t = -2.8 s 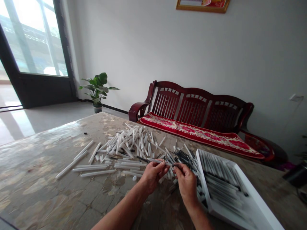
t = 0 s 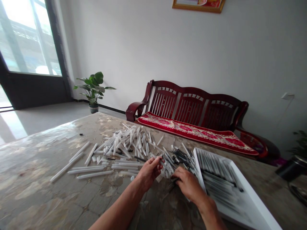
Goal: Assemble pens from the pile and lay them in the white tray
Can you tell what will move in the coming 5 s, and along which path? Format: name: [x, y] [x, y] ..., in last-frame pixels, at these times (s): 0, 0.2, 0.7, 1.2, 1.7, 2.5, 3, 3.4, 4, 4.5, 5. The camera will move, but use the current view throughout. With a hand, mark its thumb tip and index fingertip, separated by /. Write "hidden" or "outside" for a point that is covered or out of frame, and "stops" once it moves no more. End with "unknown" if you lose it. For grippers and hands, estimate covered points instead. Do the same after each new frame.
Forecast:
translucent white pen barrel: [153, 160] [153, 159] [154, 159] [160, 162] [166, 163] [225, 198] hidden hidden hidden hidden hidden
translucent pen cap: hidden [174, 175] [177, 164] [171, 165] [174, 166] hidden hidden hidden hidden hidden hidden
left hand: [162, 157]/[161, 159] [161, 157]/[160, 159] [162, 158]/[159, 159] [165, 162]/[162, 162] [167, 163]/[164, 162] [166, 162]/[162, 160] [151, 153]/[148, 152] [149, 153]/[147, 152] [137, 151]/[136, 148] [145, 150]/[145, 149] [142, 148]/[144, 152]
right hand: [179, 181]/[170, 181] [178, 182]/[172, 181] [179, 162]/[180, 163] [174, 165]/[176, 165] [176, 167]/[172, 164] [243, 207]/[235, 205] [204, 183]/[200, 182] [172, 161]/[170, 159] [150, 154]/[151, 152] [154, 154]/[153, 153] [160, 161]/[155, 161]

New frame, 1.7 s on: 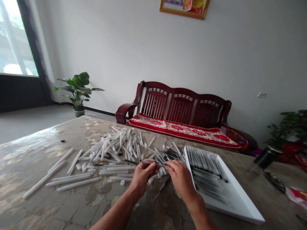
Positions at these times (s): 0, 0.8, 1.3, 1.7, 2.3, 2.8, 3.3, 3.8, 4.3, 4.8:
translucent white pen barrel: [156, 164] [212, 190] hidden hidden hidden hidden hidden hidden hidden hidden
left hand: [157, 163]/[155, 162] [156, 163]/[152, 161] [141, 154]/[139, 154] [139, 154]/[138, 154] [127, 154]/[126, 151] [135, 152]/[136, 151] [132, 150]/[134, 155] stops
right hand: [166, 166]/[162, 164] [227, 196]/[221, 195] [193, 179]/[190, 179] [163, 161]/[161, 159] [141, 156]/[142, 154] [145, 155]/[144, 154] [151, 162]/[146, 162] [145, 164]/[144, 165] [141, 163]/[137, 164] [144, 161]/[141, 161]

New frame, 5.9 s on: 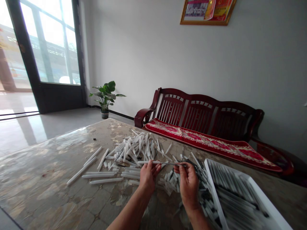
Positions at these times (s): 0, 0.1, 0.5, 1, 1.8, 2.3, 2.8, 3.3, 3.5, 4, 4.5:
translucent white pen barrel: [150, 162] [152, 162] [157, 162] [155, 162] [154, 162] [153, 162] [155, 162] [158, 164] [159, 164] [160, 165] [162, 166]
thin pen ink refill: [174, 164] [172, 164] [164, 163] hidden hidden hidden hidden hidden hidden hidden hidden
small pen tip: hidden hidden hidden hidden hidden hidden [191, 178] [173, 168] stops
left hand: [151, 160]/[153, 162] [153, 160]/[154, 162] [159, 161]/[160, 162] [156, 160]/[157, 162] [156, 161]/[156, 163] [155, 162]/[156, 162] [157, 162]/[158, 163] [161, 163]/[161, 164] [163, 163]/[162, 165] [164, 164]/[163, 166] [167, 163]/[165, 166]
right hand: [181, 165]/[179, 165] [180, 165]/[178, 165] [176, 168]/[173, 162] [182, 175]/[179, 174] [201, 180]/[194, 180] [197, 181]/[190, 178] [197, 183]/[190, 181] [176, 173]/[172, 169] [175, 171]/[174, 167] stops

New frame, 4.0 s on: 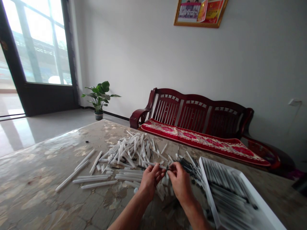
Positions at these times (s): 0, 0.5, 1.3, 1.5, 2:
right hand: [169, 171]/[169, 168] [171, 171]/[169, 168] [171, 168]/[168, 164] [170, 169]/[168, 173] [170, 167]/[168, 178]

